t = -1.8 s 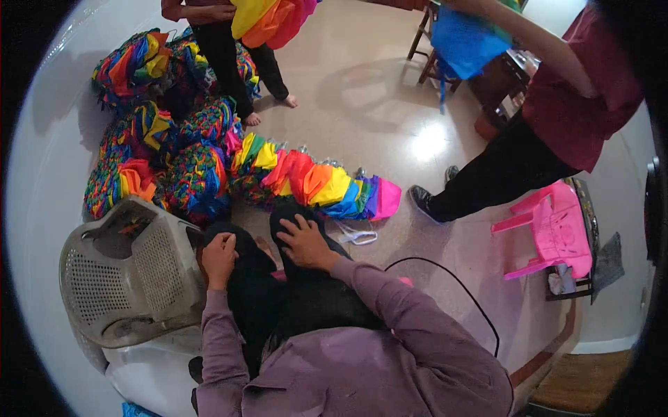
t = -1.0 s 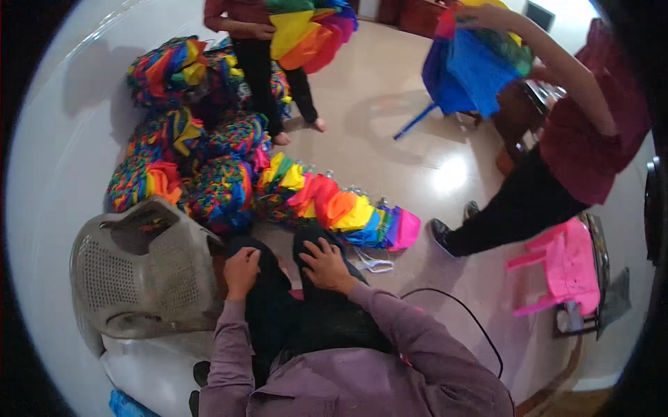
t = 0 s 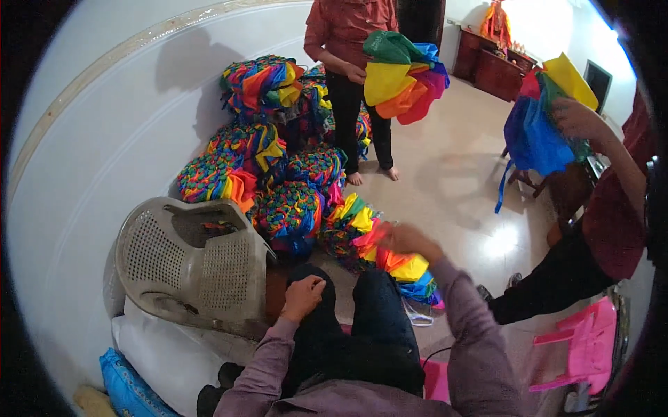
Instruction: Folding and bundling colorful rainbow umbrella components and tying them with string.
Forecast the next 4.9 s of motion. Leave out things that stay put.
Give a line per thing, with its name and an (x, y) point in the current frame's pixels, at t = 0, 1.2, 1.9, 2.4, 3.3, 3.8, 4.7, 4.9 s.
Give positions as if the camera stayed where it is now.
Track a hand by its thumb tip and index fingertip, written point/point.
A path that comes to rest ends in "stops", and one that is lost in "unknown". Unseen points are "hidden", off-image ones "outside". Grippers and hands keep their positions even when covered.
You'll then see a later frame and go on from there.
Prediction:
left hand: (324, 283)/(321, 283) (334, 308)/(330, 305) (344, 285)/(340, 283) (340, 297)/(337, 295) stops
right hand: (383, 244)/(386, 236) (381, 341)/(389, 317) (386, 314)/(392, 292) (389, 332)/(390, 311) (386, 331)/(386, 312) stops

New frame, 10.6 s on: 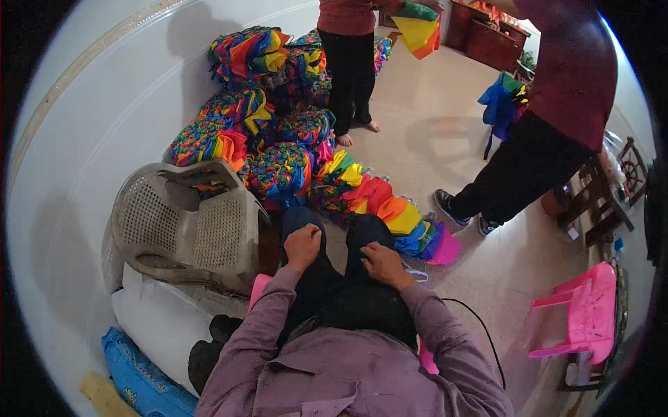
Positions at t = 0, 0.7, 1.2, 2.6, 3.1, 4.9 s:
left hand: (320, 232)/(317, 231) (320, 232)/(317, 230) (320, 233)/(317, 231) (375, 221)/(370, 218) (370, 228)/(367, 225) (339, 228)/(337, 225)
right hand: (364, 261)/(363, 251) (364, 261)/(363, 250) (365, 262)/(364, 252) (579, 286)/(587, 292) (614, 315)/(622, 323) (410, 246)/(409, 233)

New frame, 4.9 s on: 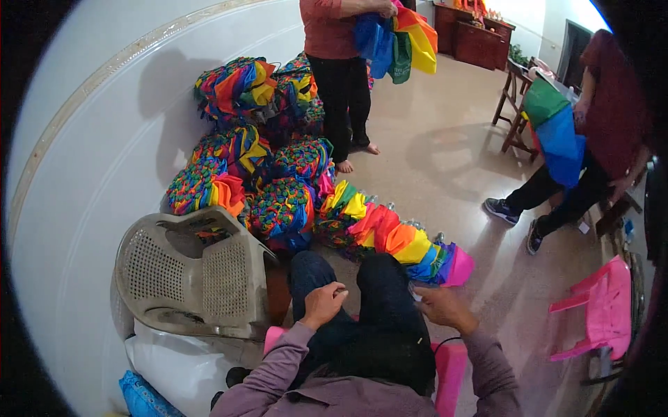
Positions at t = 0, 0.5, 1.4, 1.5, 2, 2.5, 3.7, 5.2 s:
folded rainbow umbrella with pink, purple and blue panels showing: (453, 266) (453, 266) (453, 266) (453, 266) (453, 266) (453, 266) (453, 266) (448, 248)
left hand: (345, 291)/(342, 286) (350, 287)/(349, 282) (344, 297)/(342, 292) (342, 296)/(340, 290) (344, 293)/(342, 287) (337, 282)/(336, 276) (351, 284)/(350, 277) (366, 257)/(366, 252)
right hand: (421, 305)/(419, 290) (577, 312)/(569, 314) (527, 291)/(527, 281) (481, 297)/(479, 285) (367, 298)/(376, 268) (351, 281)/(364, 251) (364, 281)/(376, 254) (430, 225)/(433, 225)

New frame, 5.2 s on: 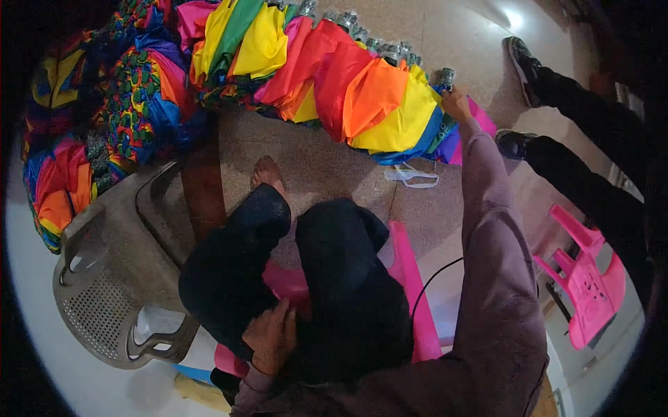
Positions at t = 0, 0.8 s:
folded rainbow umbrella with pink, purple and blue panels showing: (460, 130) (469, 181)
left hand: (290, 314)/(285, 301) (307, 350)/(305, 341)
right hand: (440, 89)/(444, 89) (511, 191)/(514, 186)

